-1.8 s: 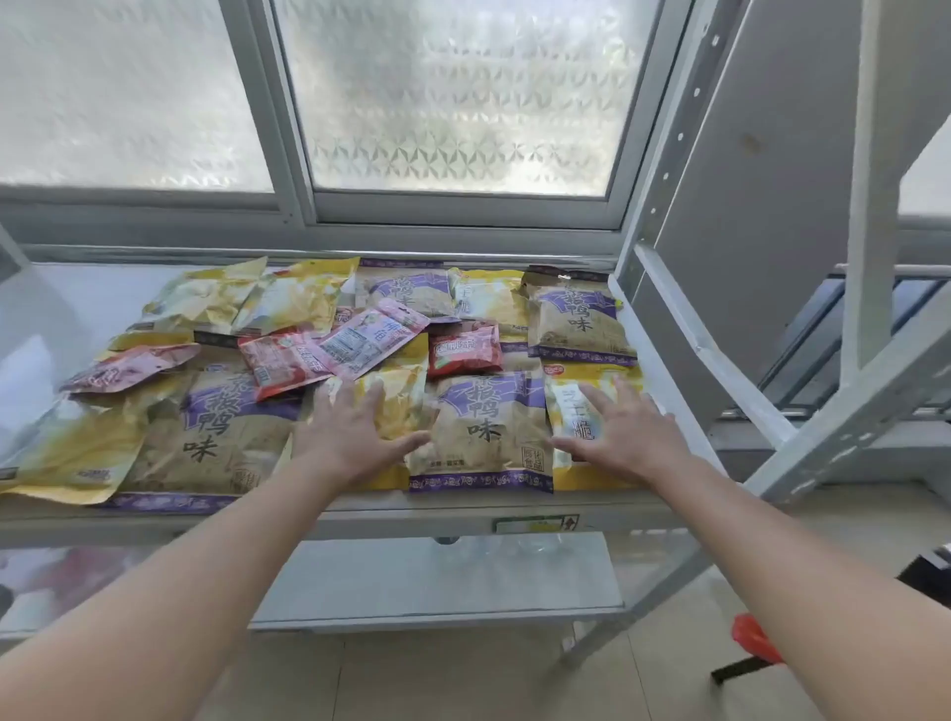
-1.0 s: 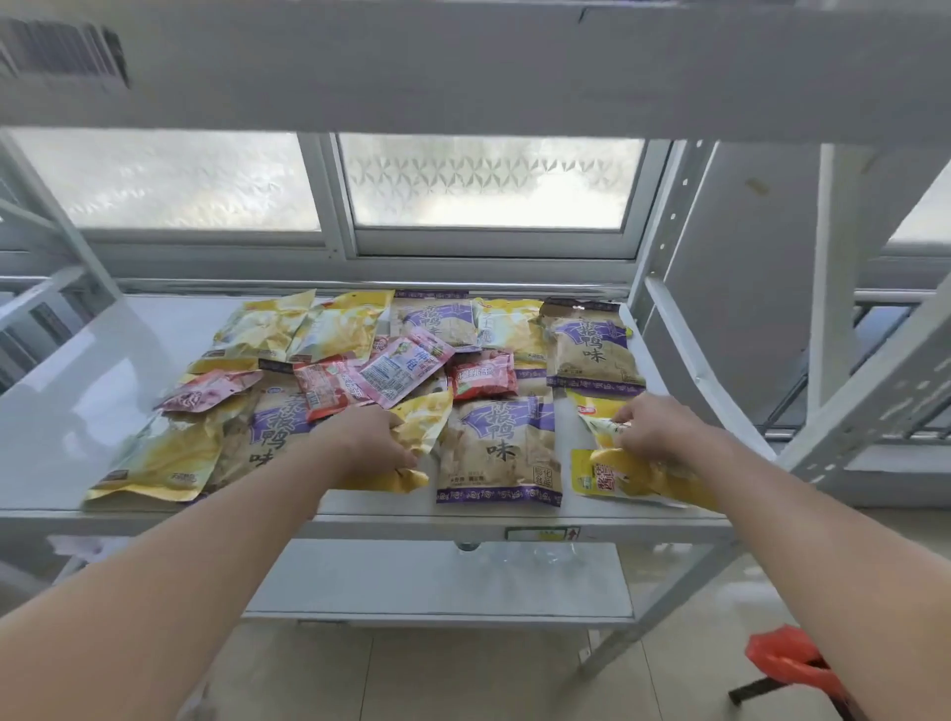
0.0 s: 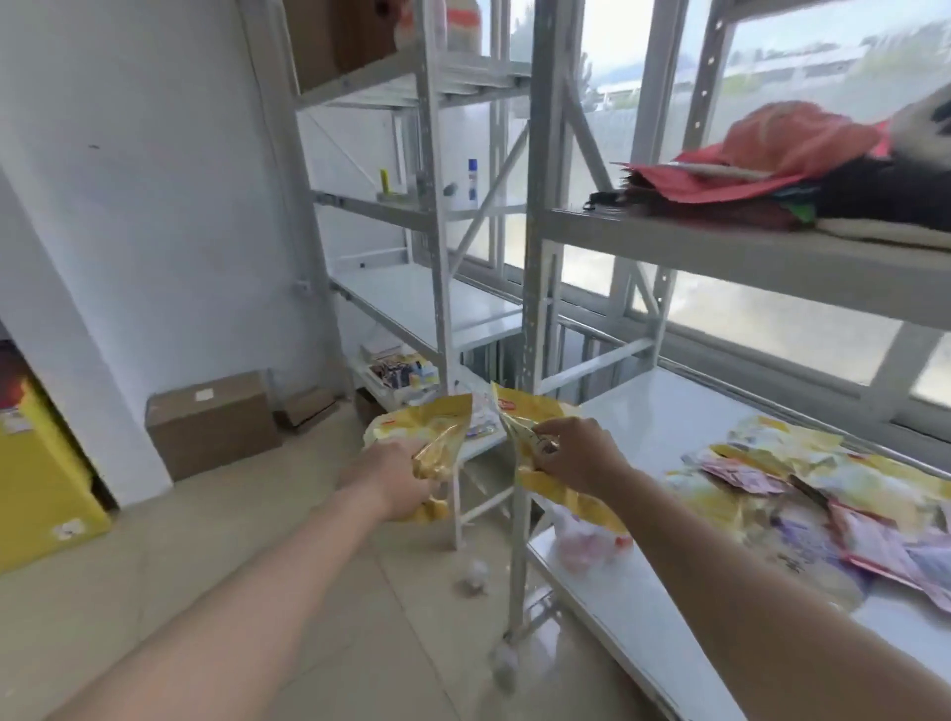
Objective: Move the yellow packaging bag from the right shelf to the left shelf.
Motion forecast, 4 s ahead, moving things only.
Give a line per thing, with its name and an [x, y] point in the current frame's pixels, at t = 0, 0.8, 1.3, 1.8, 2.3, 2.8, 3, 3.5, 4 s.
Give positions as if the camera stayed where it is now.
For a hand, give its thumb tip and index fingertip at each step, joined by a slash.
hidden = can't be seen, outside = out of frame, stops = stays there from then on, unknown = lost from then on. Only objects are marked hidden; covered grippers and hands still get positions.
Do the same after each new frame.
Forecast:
yellow snack bag: [418, 453] [221, 369] [211, 301] [249, 263] [309, 252] [348, 261] [345, 264] [345, 258] hidden
yellow snack bag: [550, 453] [293, 352] [272, 296] [286, 264] [338, 255] [366, 265] [363, 272] [360, 263] hidden
left hand: [440, 478]/[436, 442] [240, 380]/[240, 363] [229, 306]/[224, 294] [259, 267]/[258, 260] [315, 261]/[320, 255] [354, 274]/[363, 266] [353, 279]/[363, 273] [354, 272]/[376, 270] [335, 298]/[359, 297]
right hand: [535, 460]/[528, 433] [285, 355]/[282, 342] [269, 298]/[264, 291] [284, 266]/[282, 261] [336, 258]/[340, 255] [364, 273]/[369, 275] [360, 278]/[372, 279] [352, 282]/[367, 285] [305, 316]/[315, 325]

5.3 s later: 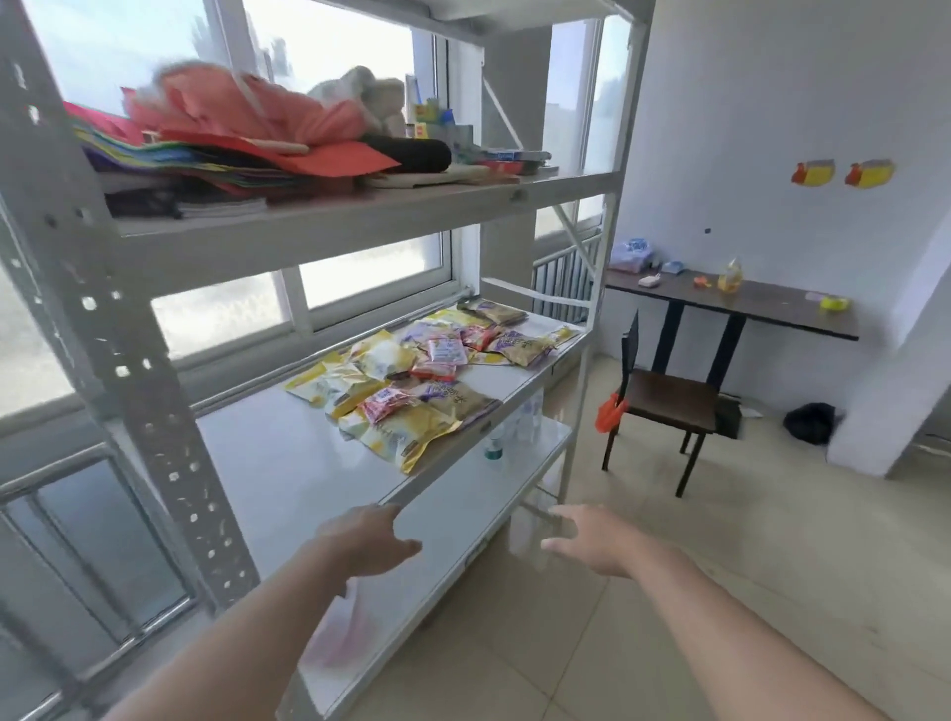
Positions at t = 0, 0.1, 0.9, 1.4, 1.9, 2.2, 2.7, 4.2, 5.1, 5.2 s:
yellow snack bag: [330, 384] [330, 384] [330, 384] [330, 384] [329, 374] [310, 345] [370, 418] hidden hidden hidden
yellow snack bag: [382, 357] [382, 357] [382, 357] [382, 357] [380, 351] [385, 312] [415, 344] hidden hidden hidden
left hand: [426, 540]/[407, 503] [440, 506]/[417, 479] [390, 381]/[359, 377] [365, 372]/[320, 374] [355, 379]/[321, 368] [344, 352]/[308, 339] [422, 404]/[359, 395] unknown
right hand: [543, 543]/[551, 506] [554, 499]/[558, 469] [435, 362]/[434, 350] [371, 371]/[370, 347] [374, 372]/[370, 355] [369, 324]/[367, 311] [398, 363]/[369, 343] unknown

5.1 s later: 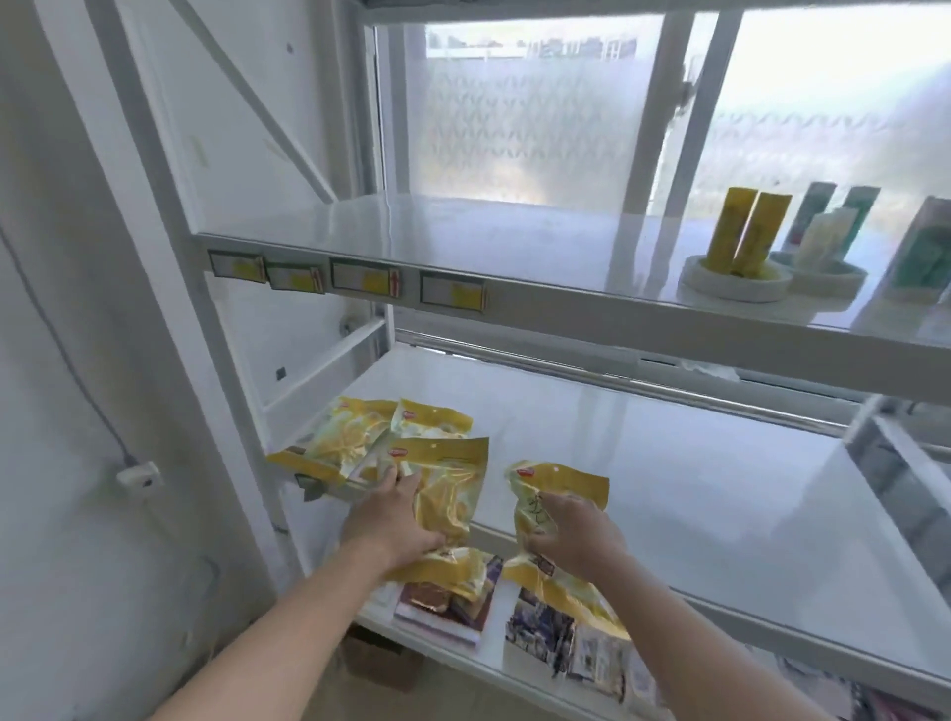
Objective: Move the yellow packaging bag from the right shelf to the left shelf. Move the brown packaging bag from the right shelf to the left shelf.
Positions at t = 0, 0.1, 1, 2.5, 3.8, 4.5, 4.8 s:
yellow snack bag: [435, 505] [447, 476] [467, 452] hidden hidden hidden hidden
yellow snack bag: [562, 535] [559, 515] [547, 485] hidden hidden hidden hidden
left hand: [450, 535]/[419, 465] [463, 503]/[437, 442] [498, 497]/[491, 446] unknown
right hand: [524, 537]/[537, 514] [525, 513]/[538, 479] [553, 518]/[595, 492] unknown

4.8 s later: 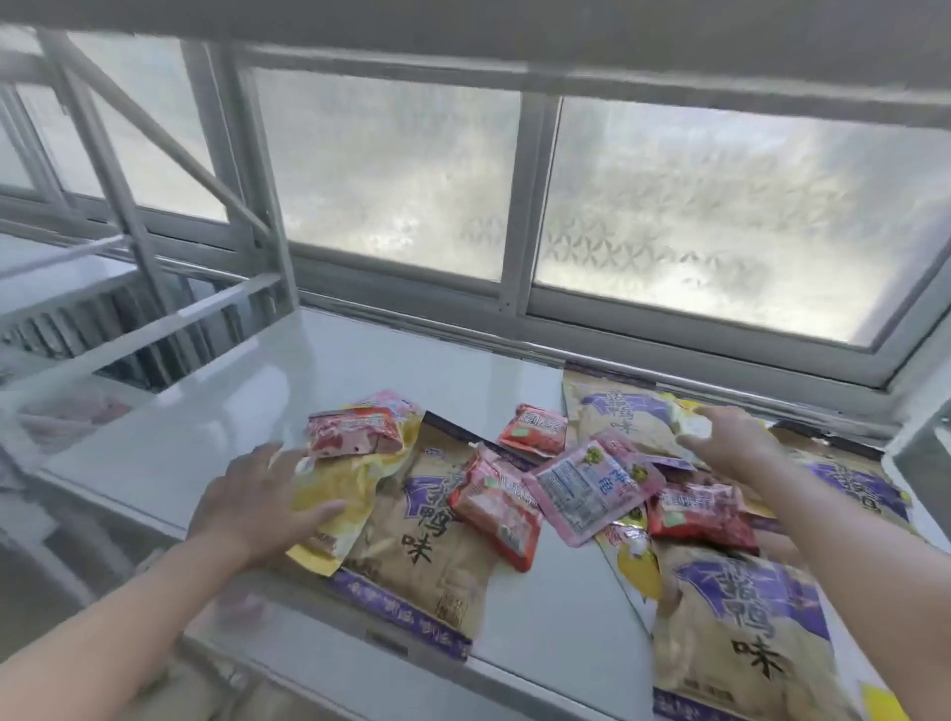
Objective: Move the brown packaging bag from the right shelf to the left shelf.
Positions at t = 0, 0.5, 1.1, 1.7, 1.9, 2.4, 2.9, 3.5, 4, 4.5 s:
yellow snack bag: [339, 491] [339, 487] [305, 455] [109, 510] outside hidden hidden outside outside outside
yellow snack bag: [695, 424] [707, 435] [758, 371] [521, 392] [127, 506] outside outside outside outside outside
left hand: [347, 502]/[308, 449] [384, 499]/[324, 442] [316, 486]/[291, 440] [102, 565]/[84, 493] outside unknown
right hand: [675, 438]/[698, 410] [667, 443]/[713, 422] [715, 403]/[734, 371] [495, 438]/[509, 378] [105, 585]/[124, 480] outside outside outside outside outside

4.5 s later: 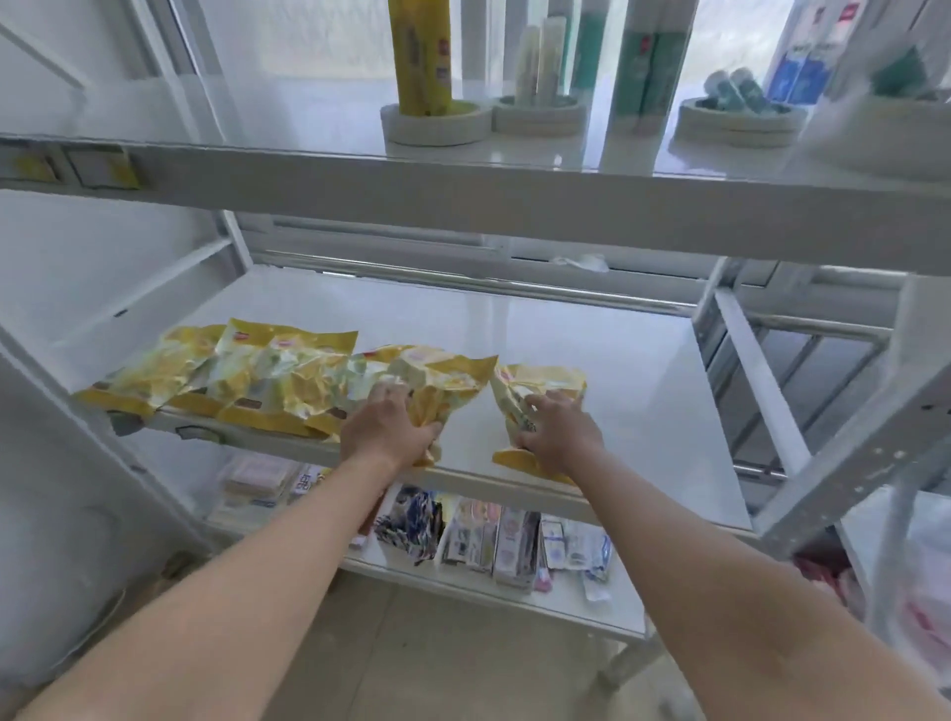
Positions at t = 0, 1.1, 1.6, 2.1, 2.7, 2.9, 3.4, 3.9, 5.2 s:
yellow snack bag: [431, 389] [449, 409] stops
yellow snack bag: [539, 416] [558, 438] stops
left hand: [441, 419]/[409, 388] [611, 599]/[610, 513] outside unknown
right hand: [514, 430]/[525, 400] outside/[864, 702] unknown

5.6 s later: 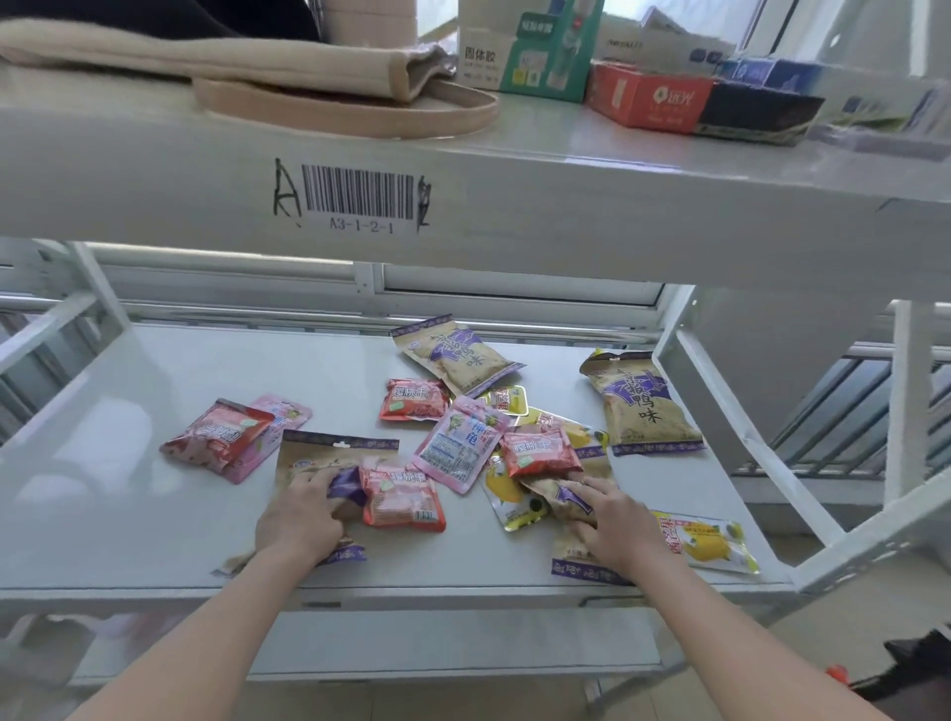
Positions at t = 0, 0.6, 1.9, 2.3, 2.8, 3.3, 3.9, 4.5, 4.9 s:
brown and purple snack bag: [324, 498] [273, 538] hidden hidden hidden hidden outside outside outside
brown and purple snack bag: [587, 513] [641, 567] hidden hidden hidden outside outside outside outside
left hand: [330, 521]/[336, 473] [297, 570]/[293, 505] unknown
right hand: [568, 523]/[565, 481] [605, 566]/[581, 534] unknown

